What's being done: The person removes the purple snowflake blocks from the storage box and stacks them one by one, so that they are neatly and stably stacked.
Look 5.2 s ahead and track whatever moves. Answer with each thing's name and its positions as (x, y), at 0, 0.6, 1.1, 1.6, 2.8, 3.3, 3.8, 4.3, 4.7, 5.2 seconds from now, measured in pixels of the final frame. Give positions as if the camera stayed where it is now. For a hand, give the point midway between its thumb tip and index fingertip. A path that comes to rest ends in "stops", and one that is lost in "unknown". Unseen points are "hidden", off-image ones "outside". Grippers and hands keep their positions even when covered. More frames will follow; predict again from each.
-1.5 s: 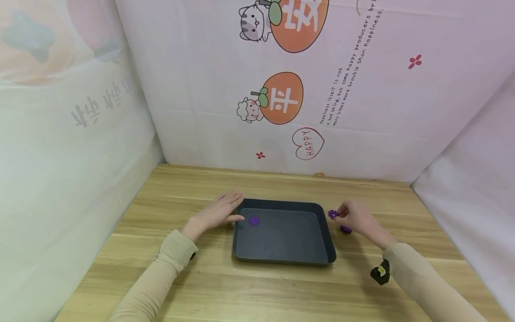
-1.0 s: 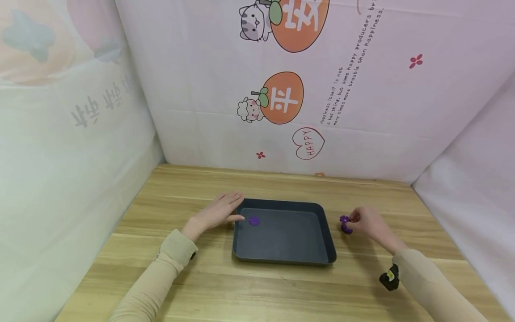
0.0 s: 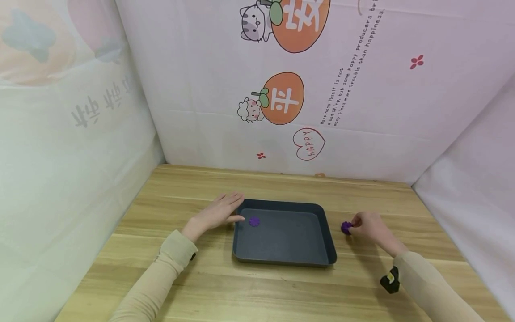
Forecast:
right hand: (357, 229) (358, 227) (348, 222) (332, 216) (294, 215) (283, 217) (274, 218) (266, 220) (263, 220) (260, 221)

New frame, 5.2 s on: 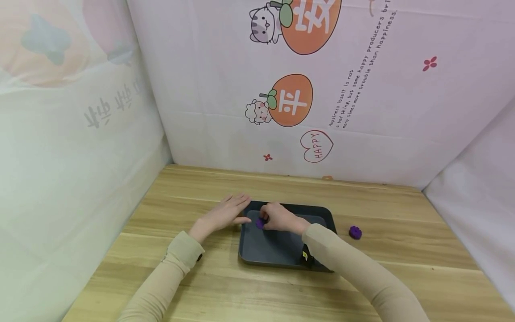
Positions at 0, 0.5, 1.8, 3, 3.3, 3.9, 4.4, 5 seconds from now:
purple snowflake block: (261, 224) (260, 224) (261, 224) (266, 225) (276, 224) (297, 221) (313, 219) (332, 221)
right hand: (267, 223) (266, 223) (267, 225) (273, 225) (283, 224) (304, 223) (321, 221) (340, 223)

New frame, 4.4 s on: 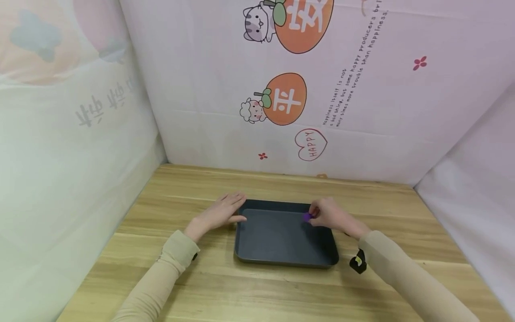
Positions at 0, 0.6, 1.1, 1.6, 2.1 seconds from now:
purple snowflake block: (307, 216) (326, 218) (340, 221) (348, 224) hidden
right hand: (315, 218) (334, 220) (348, 224) (356, 228) unknown

